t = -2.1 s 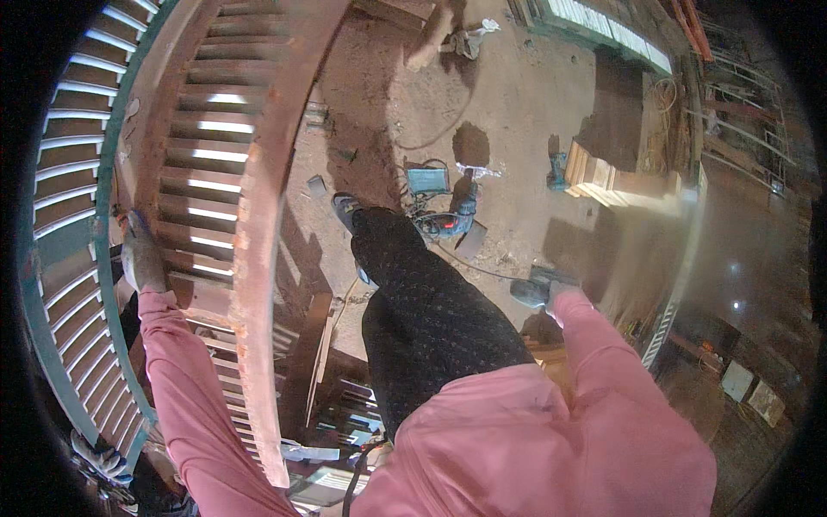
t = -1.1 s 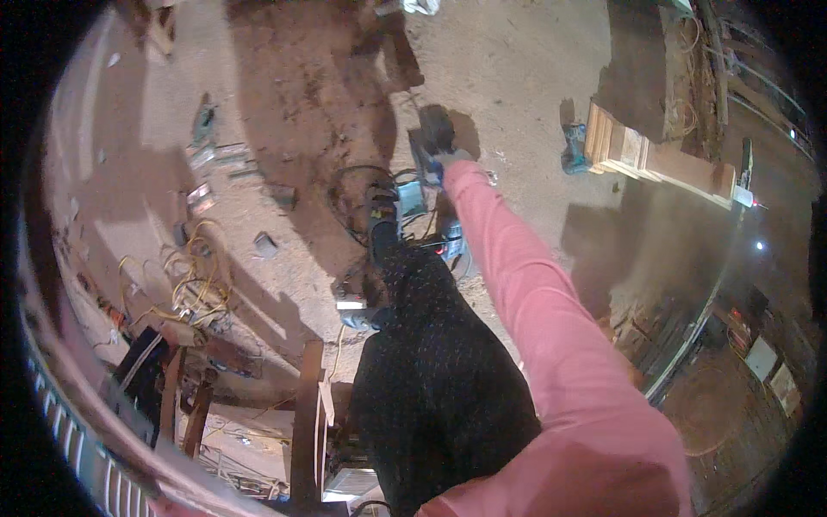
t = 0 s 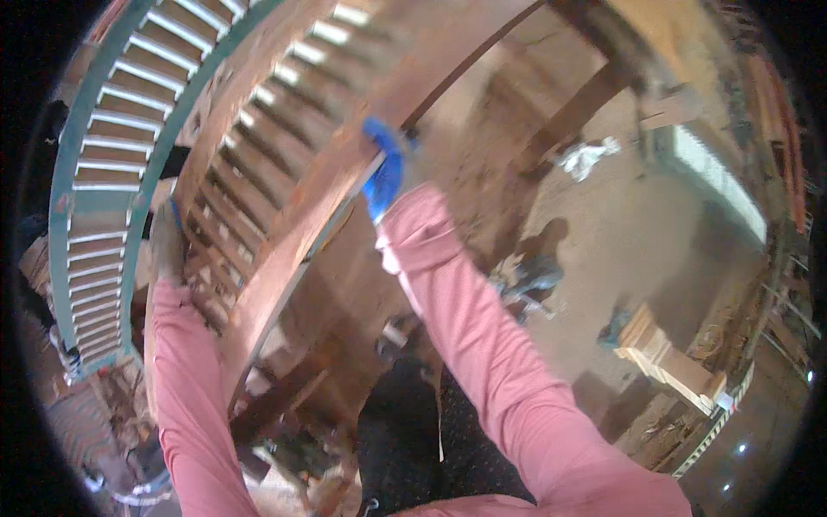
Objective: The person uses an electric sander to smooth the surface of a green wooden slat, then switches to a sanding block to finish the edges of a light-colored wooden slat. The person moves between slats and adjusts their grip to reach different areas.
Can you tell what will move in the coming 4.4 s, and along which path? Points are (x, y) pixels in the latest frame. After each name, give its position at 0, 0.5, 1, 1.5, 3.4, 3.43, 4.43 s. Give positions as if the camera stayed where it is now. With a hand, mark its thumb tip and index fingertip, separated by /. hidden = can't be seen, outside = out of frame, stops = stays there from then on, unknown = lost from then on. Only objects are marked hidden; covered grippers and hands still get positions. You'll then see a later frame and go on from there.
light brown wooden louvered shutter: (291, 149) (401, 165) (338, 301) (296, 369) hidden hidden (249, 405)
blue electric pad sander: hidden hidden (248, 287) (248, 287) (264, 300) (265, 301) (363, 515)
left hand: (177, 207)/(175, 197) (216, 247)/(213, 245) (258, 277)/(251, 270) (265, 267)/(260, 266) (417, 434)/(415, 425) (417, 435)/(416, 426) (404, 487)/(399, 466)
right hand: (365, 125)/(372, 111) (459, 235)/(453, 217) (533, 271)/(501, 264) (504, 377)/(501, 349) (295, 293)/(296, 285) (292, 292)/(293, 285) (392, 509)/(397, 496)

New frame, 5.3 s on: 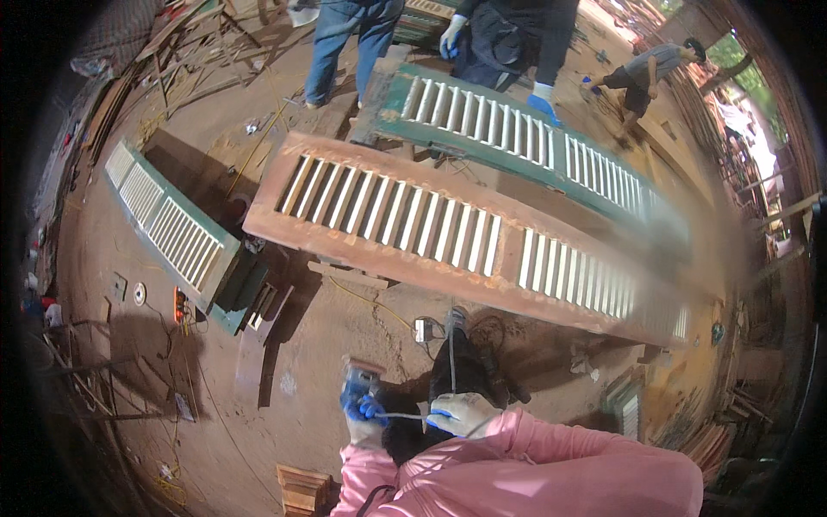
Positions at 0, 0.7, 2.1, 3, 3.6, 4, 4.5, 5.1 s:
blue electric pad sander: (360, 388) (365, 391) (430, 264) (422, 247) (348, 227) (293, 198) (349, 221) (334, 227)
left hand: (352, 389)/(355, 396) (326, 434)/(334, 438) (476, 320)/(456, 293) (457, 214)/(452, 211) (360, 176)/(358, 174) (283, 145)/(283, 144) (356, 170)/(356, 171) (344, 169)/(338, 166)
right hand: (428, 420)/(439, 415) (498, 432)/(494, 425) (460, 290)/(463, 266) (455, 271)/(439, 247) (378, 253)/(365, 223) (307, 212)/(289, 186) (379, 244)/(359, 231) (368, 242)/(354, 223)

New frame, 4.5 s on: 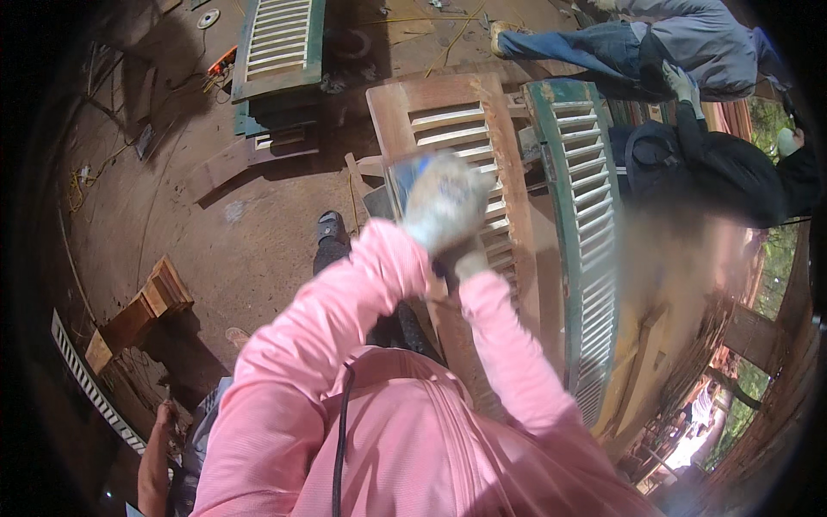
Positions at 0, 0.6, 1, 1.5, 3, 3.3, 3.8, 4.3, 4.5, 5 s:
blue electric pad sander: (416, 187) (402, 173) (388, 112) (430, 248) (383, 97) (377, 126) (401, 221) (380, 86) (414, 216) (422, 200)
left hand: (476, 194)/(474, 193) (469, 184)/(469, 175) (451, 113)/(450, 107) (486, 291)/(487, 277) (451, 94)/(448, 83) (441, 128)/(440, 120) (465, 264)/(464, 246) (443, 89)/(440, 79) (474, 252)/(470, 247) (484, 246)/(484, 227)
right hand: (417, 241)/(414, 211) (412, 234)/(419, 202) (393, 165)/(400, 144) (433, 304)/(438, 283) (394, 149)/(406, 121) (394, 175)/(402, 138) (419, 277)/(426, 246) (384, 132)/(397, 107) (420, 249)/(430, 216) (428, 245)/(440, 218)

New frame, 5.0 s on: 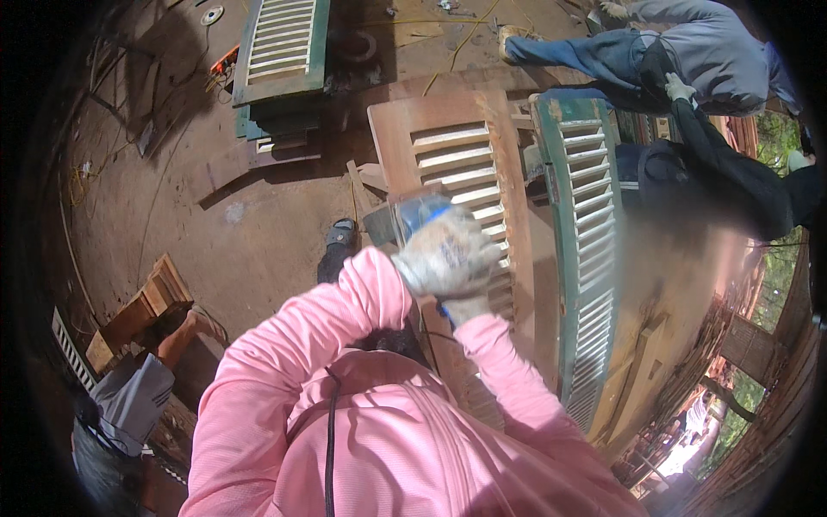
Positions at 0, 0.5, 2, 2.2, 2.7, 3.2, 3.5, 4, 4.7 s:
blue electric pad sander: (424, 222) (407, 104) (441, 311) (434, 258) (414, 114) (444, 215) (447, 190) (447, 108) (494, 109)
left hand: (484, 275)/(485, 256) (463, 115)/(468, 104) (491, 364)/(495, 349) (493, 315)/(500, 298) (485, 118)/(485, 104) (506, 253)/(507, 241) (512, 225)/(512, 213) (505, 124)/(507, 113) (558, 134)/(554, 121)
right hand: (429, 265)/(442, 238) (411, 152)/(423, 128) (437, 344)/(449, 319) (434, 315)/(448, 285) (416, 152)/(432, 132) (437, 275)/(453, 233) (442, 240)/(457, 204) (435, 150)/(448, 113) (488, 152)/(507, 120)

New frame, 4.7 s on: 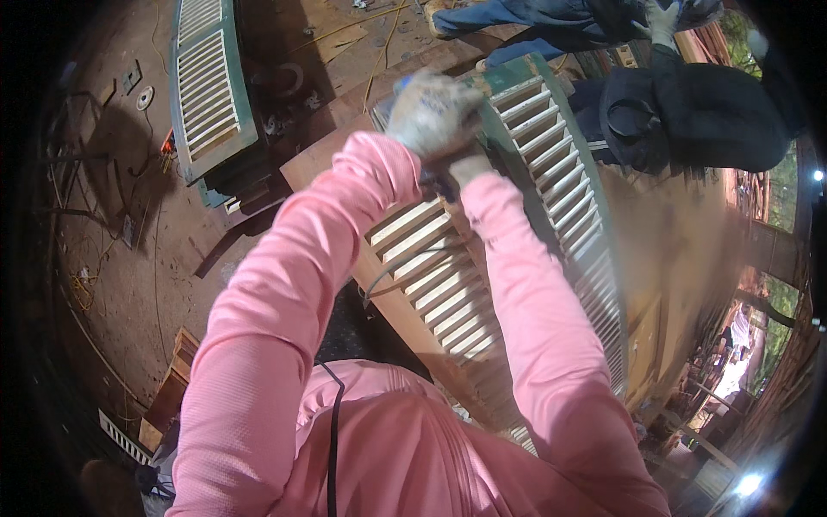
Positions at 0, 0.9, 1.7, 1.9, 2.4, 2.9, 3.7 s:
blue electric pad sander: (407, 116) (413, 125) (474, 208) (491, 246) (426, 94) (443, 120) (484, 201)
left hand: (479, 123)/(472, 109) (486, 136)/(477, 123) (539, 236)/(536, 226) (547, 280)/(543, 270) (495, 101)/(486, 91) (515, 130)/(507, 120) (549, 235)/(545, 225)
right hand: (420, 161)/(432, 118) (432, 176)/(443, 134) (478, 247)/(485, 216) (492, 282)/(500, 251) (432, 142)/(441, 116) (439, 166)/(448, 137) (486, 257)/(497, 227)

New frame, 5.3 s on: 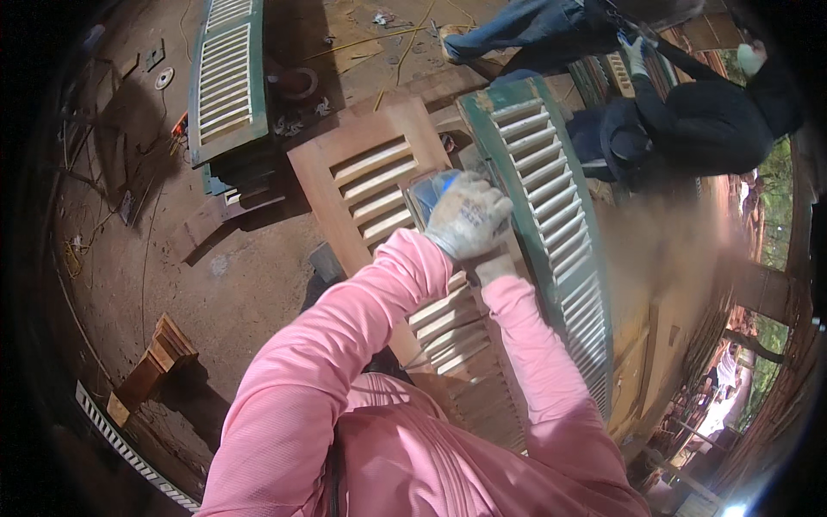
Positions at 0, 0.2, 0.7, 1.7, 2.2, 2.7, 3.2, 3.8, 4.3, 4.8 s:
blue electric pad sander: (439, 200) (408, 129) (356, 122) (377, 107) (304, 138) (425, 95) (341, 123) (356, 112) (429, 104) (336, 185)
left hand: (507, 231)/(501, 220) (479, 137)/(470, 126) (361, 135)/(358, 86) (384, 119)/(378, 78) (320, 150)/(308, 106) (430, 107)/(428, 70) (352, 139)/(342, 94) (367, 127)/(359, 84) (433, 117)/(430, 77) (351, 203)/(341, 155)
right hand: (452, 253)/(464, 222) (433, 183)/(442, 152) (381, 115)/(383, 114) (397, 100)/(393, 93) (326, 123)/(323, 117) (448, 92)/(448, 95) (364, 110)/(360, 106) (376, 103)/(371, 94) (452, 101)/(450, 105) (361, 169)/(357, 161)

